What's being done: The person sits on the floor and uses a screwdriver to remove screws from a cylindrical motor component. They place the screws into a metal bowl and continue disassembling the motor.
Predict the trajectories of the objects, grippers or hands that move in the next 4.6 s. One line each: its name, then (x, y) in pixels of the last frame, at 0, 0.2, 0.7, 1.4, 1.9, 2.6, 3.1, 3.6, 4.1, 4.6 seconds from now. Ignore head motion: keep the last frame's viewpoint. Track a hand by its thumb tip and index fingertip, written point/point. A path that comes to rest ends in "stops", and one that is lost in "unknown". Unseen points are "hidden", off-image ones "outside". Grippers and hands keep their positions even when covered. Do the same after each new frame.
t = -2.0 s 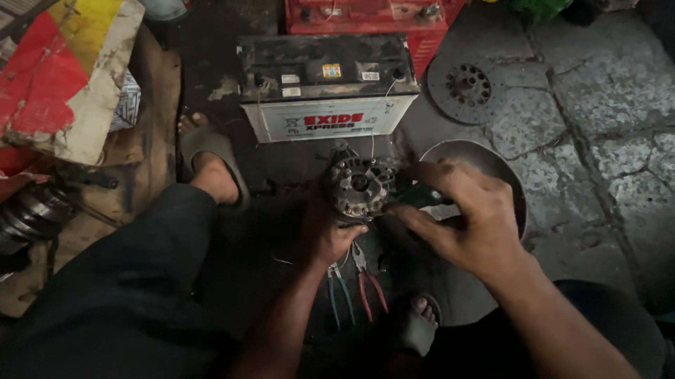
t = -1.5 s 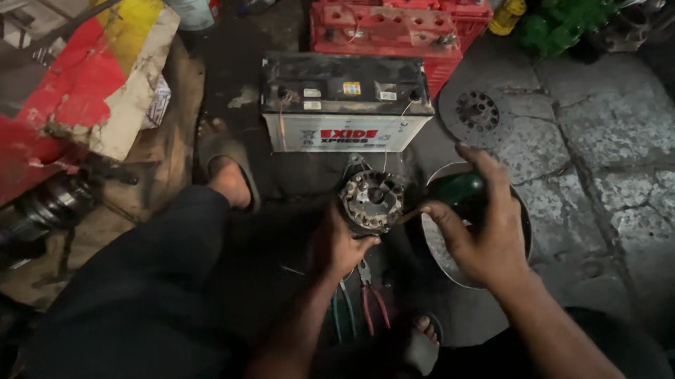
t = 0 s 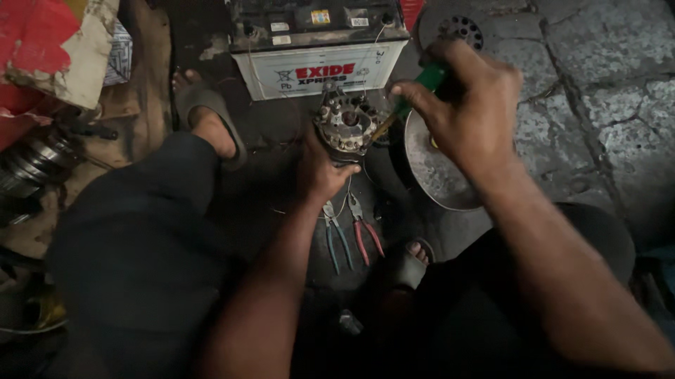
green-handled screwdriver with yellow shaft: (406, 104) (394, 115) (392, 112) (375, 121) (382, 124) (394, 120) (392, 107) (415, 113) (436, 118) (417, 156)
left hand: (360, 170)/(312, 117) (361, 168)/(311, 119) (360, 168)/(309, 120) (359, 166)/(308, 120) (356, 168)/(312, 115) (296, 143)/(290, 141) (314, 140)/(315, 133) unknown
right hand: (393, 90)/(421, 59) (414, 114)/(402, 87) (403, 116)/(405, 88) (403, 108)/(396, 94) (398, 103)/(413, 96) (380, 133)/(375, 140) (376, 120)/(367, 127) unknown

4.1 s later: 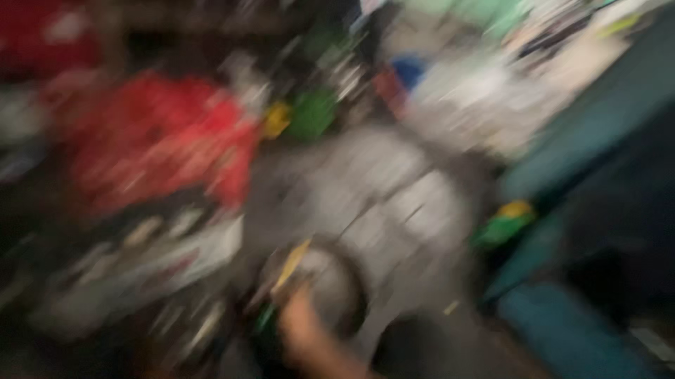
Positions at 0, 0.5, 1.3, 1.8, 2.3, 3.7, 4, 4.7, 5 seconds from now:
cylindrical metal motor (alternator): (195, 328) (192, 335) (192, 341) (193, 340) (197, 335) (199, 334) (198, 336) (196, 336) (192, 342)
green-handled screwdriver with yellow shaft: (283, 282) (281, 322) (250, 326) (244, 328) (232, 327) (211, 330) (212, 319) (204, 323) (193, 328)
left hand: (204, 357)/(161, 328) (218, 367)/(144, 353) outside/(120, 370) (161, 369)/(136, 362) outside/(140, 377) (158, 375)/(154, 375) (176, 377)/(144, 372) (215, 375)/(148, 352) (222, 378)/(152, 357)
right hand: (258, 322)/(259, 318) (281, 312)/(277, 318) (281, 350)/(263, 311) (248, 303)/(249, 258) (241, 307)/(253, 272) (200, 317)/(205, 275) (196, 322)/(201, 273) (199, 316)/(202, 284) (190, 337)/(194, 297)

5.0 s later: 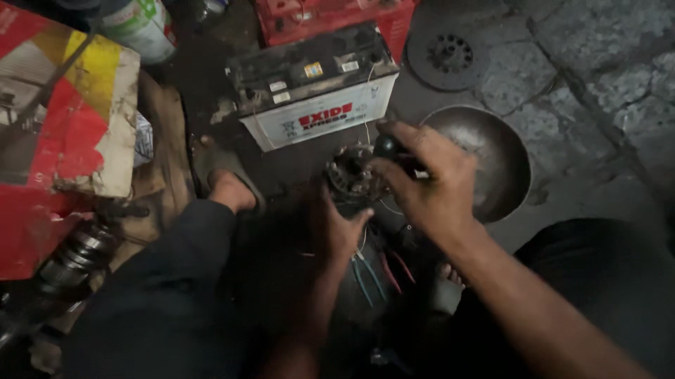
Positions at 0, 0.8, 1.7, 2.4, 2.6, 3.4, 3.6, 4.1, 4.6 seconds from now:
cylindrical metal motor (alternator): (354, 177) (356, 172) (350, 182) (351, 183) (351, 183) (357, 194) (347, 193) (360, 173) (357, 171)
green-handled screwdriver with yellow shaft: (382, 153) (389, 162) (378, 148) (360, 149) (356, 149) (352, 150) (339, 152) (512, 112) (457, 175)
left hand: (375, 213)/(324, 178) (355, 209)/(348, 195) (355, 186)/(343, 172) (365, 179)/(361, 158) (367, 178)/(355, 160) (349, 171)/(350, 175) (343, 175)/(347, 177) (343, 173)/(314, 152) (350, 195)/(325, 151)
right hand: (377, 162)/(388, 123) (401, 151)/(414, 113) (343, 146)/(383, 141) (349, 155)/(346, 122) (337, 144)/(349, 125) (340, 171)/(356, 138) (322, 172)/(352, 144) (516, 71)/(491, 92) (437, 142)/(437, 148)

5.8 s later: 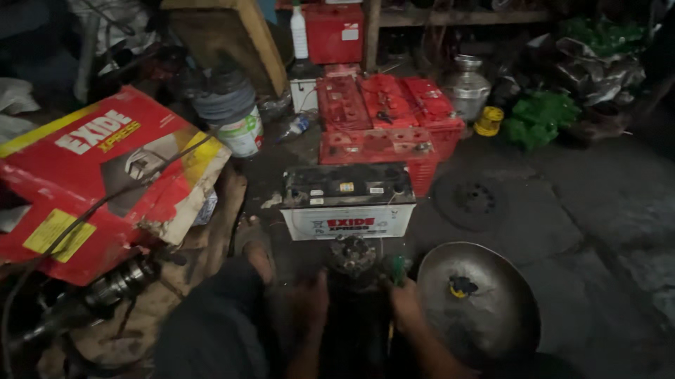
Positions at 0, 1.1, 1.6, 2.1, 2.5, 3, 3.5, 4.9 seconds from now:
cylindrical metal motor (alternator): (353, 263) (358, 274) (360, 273) (355, 274) (363, 272) (367, 280) (363, 281) (356, 273)
green-handled screwdriver with yellow shaft: (395, 300) (404, 296) (407, 296) (407, 297) (415, 293) (414, 307) (411, 298) (375, 262)
left hand: (326, 262)/(316, 268) (328, 261)/(322, 280) (329, 259)/(322, 286) (324, 259)/(327, 273) (333, 274)/(328, 273) (333, 296)/(327, 280) (333, 293)/(322, 271) (370, 288)/(375, 275)
right hand: (382, 276)/(381, 275) (397, 267)/(390, 273) (397, 269)/(391, 277) (395, 266)/(391, 272) (396, 278)/(401, 283) (396, 286)/(399, 295) (395, 287)/(403, 279) (377, 269)/(381, 247)

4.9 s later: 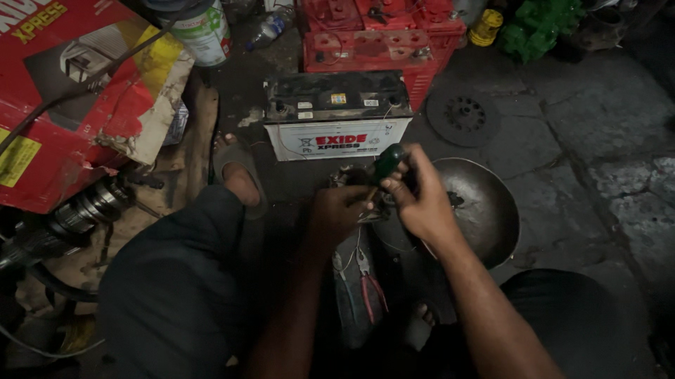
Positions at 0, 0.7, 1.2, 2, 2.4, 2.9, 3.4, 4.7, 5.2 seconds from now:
green-handled screwdriver with yellow shaft: (381, 176) (380, 183) (382, 179) (374, 175) (377, 176) (421, 250) (396, 247) (371, 248) (367, 269)
left hand: (370, 205)/(374, 192) (366, 206)/(369, 199) (382, 205)/(373, 190) (366, 194)/(371, 170) (348, 185)/(350, 164) (343, 204)/(332, 208) (347, 213)/(331, 211) (345, 208)/(327, 214) (347, 208)/(333, 209)
right hand: (383, 184)/(388, 160) (383, 187)/(378, 140) (358, 174)/(384, 168) (370, 173)/(368, 150) (360, 179)/(369, 144) (435, 206)/(422, 213) (393, 229)/(386, 234) (386, 238)/(379, 247) (373, 241)/(366, 250)

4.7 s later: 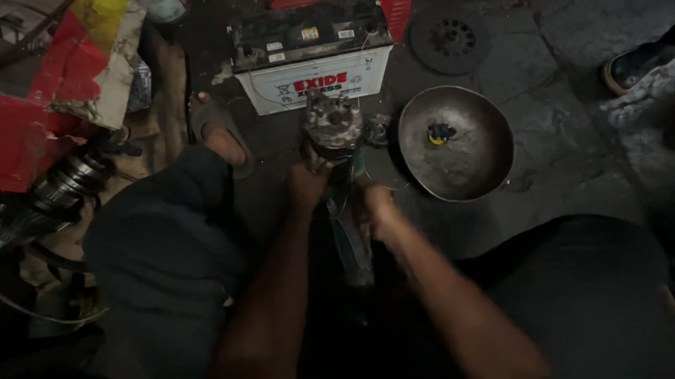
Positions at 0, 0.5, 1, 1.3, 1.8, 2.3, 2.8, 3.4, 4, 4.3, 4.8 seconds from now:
green-handled screwdriver with yellow shaft: (364, 192) (363, 212) (388, 200) (403, 198) (408, 193) (420, 189) (403, 192) (393, 217) (381, 212) (381, 212) hidden
red-handled pliers: (365, 227) (365, 227) (365, 227) (365, 227) (365, 227) (365, 227) (365, 227) (365, 227) (362, 216) (367, 221) (404, 197)
left hand: (332, 154)/(316, 163) (334, 154)/(321, 157) (327, 153)/(316, 160) (324, 146)/(321, 146) (317, 153)/(299, 157) (231, 74)/(168, 46) (218, 66)/(156, 28) (307, 164)/(304, 176) (313, 169)/(295, 176) (316, 154)/(307, 163) (334, 165)/(333, 179)
right hand: (379, 179)/(372, 189) (365, 184)/(359, 194) (387, 169)/(378, 184) (407, 162)/(400, 178) (419, 157)/(398, 169) (441, 154)/(423, 165) (413, 162)/(401, 162) (379, 224)/(392, 216) (367, 241)/(374, 224) (358, 229)/(374, 229) (389, 201)/(390, 195)

